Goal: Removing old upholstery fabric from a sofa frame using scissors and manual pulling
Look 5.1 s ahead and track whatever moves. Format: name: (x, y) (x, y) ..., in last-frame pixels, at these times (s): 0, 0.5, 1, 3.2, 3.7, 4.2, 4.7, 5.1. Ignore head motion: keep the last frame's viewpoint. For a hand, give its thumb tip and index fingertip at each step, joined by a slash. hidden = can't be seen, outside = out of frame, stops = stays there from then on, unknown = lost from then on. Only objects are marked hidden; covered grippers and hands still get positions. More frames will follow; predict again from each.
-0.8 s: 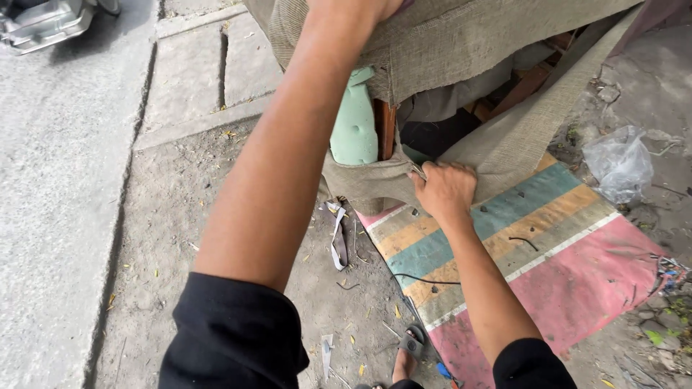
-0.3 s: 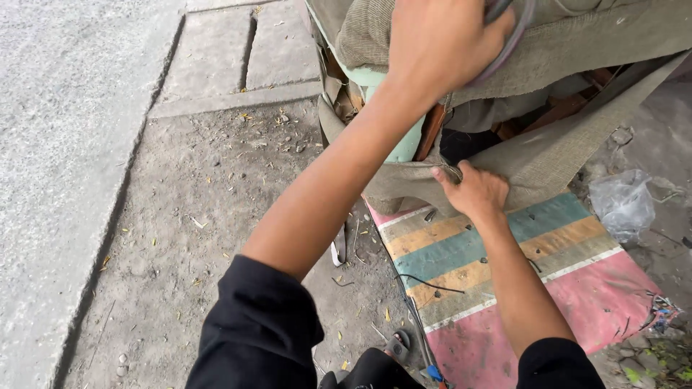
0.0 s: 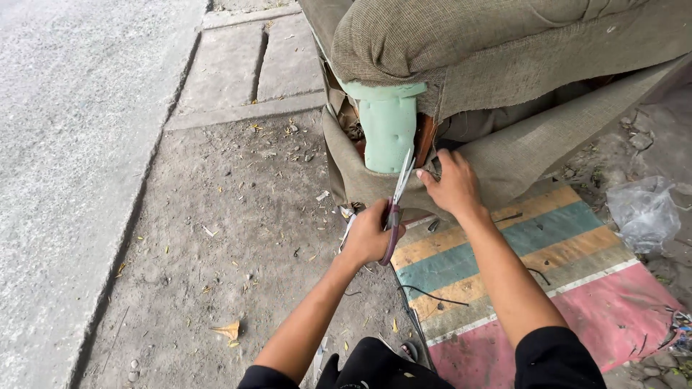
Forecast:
purple-handled scissors: (397, 200) (422, 188) (397, 254) hidden hidden outside outside outside
olive upholstery fabric strip: (524, 151) (525, 160) (524, 162) (529, 168) (527, 180) (521, 172) (507, 164) (500, 160)
left hand: (405, 231)/(392, 219) (425, 204)/(413, 205) (402, 269)/(400, 267) unknown
right hand: (421, 171)/(435, 155) (432, 175)/(439, 180) (434, 173)/(443, 187) (418, 180)/(434, 197) (430, 221)/(441, 243) (433, 230)/(447, 219) (410, 199)/(409, 202) (412, 188)/(411, 189)

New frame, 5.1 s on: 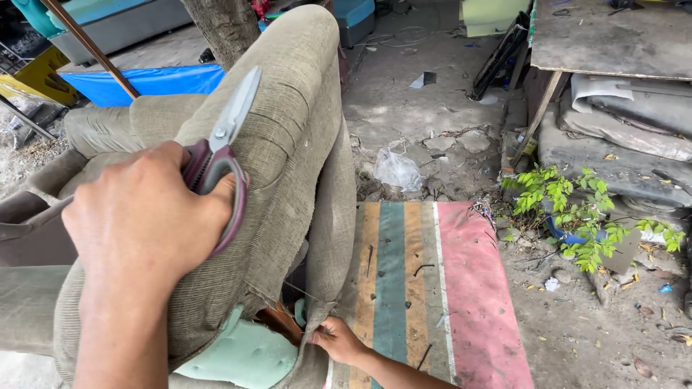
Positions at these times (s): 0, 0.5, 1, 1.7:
right hand: (304, 335)/(303, 336) (305, 339)/(314, 348) (305, 338)/(309, 339) (303, 322)/(309, 325)

